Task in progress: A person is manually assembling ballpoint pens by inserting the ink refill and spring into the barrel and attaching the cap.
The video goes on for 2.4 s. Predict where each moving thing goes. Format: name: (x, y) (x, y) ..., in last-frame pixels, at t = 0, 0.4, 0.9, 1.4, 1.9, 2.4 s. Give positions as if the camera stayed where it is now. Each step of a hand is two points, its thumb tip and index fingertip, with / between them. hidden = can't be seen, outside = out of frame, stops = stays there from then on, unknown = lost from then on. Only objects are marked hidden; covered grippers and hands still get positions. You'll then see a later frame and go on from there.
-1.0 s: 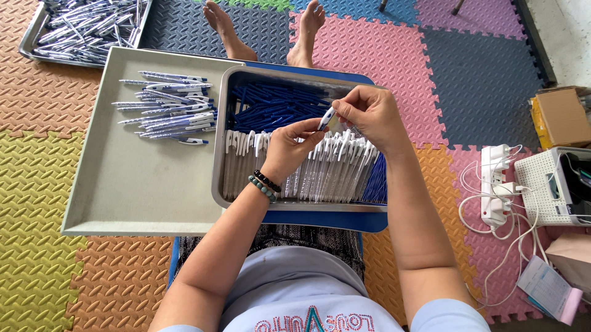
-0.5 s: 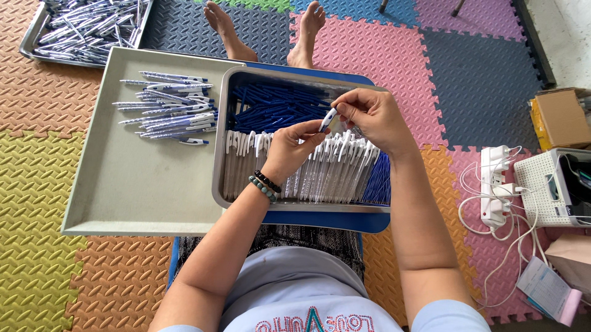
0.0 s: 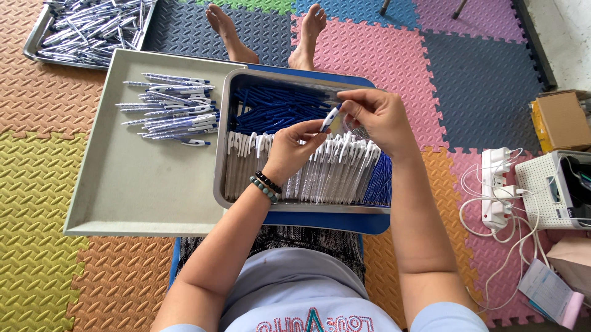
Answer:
blue and white ballpoint pen: (328, 121) (214, 89) hidden hidden hidden hidden
clear pen barrel with white clip: hidden hidden hidden hidden (302, 143) (322, 128)
left hand: (326, 135)/(325, 121) (215, 94)/(224, 83) (244, 108)/(244, 95) (305, 165)/(299, 148) (306, 155)/(301, 140) (328, 134)/(326, 122)
right hand: (342, 104)/(341, 97) (367, 110)/(366, 104) (374, 113)/(375, 108) (352, 113)/(350, 106) (355, 115)/(357, 111) (365, 113)/(370, 107)

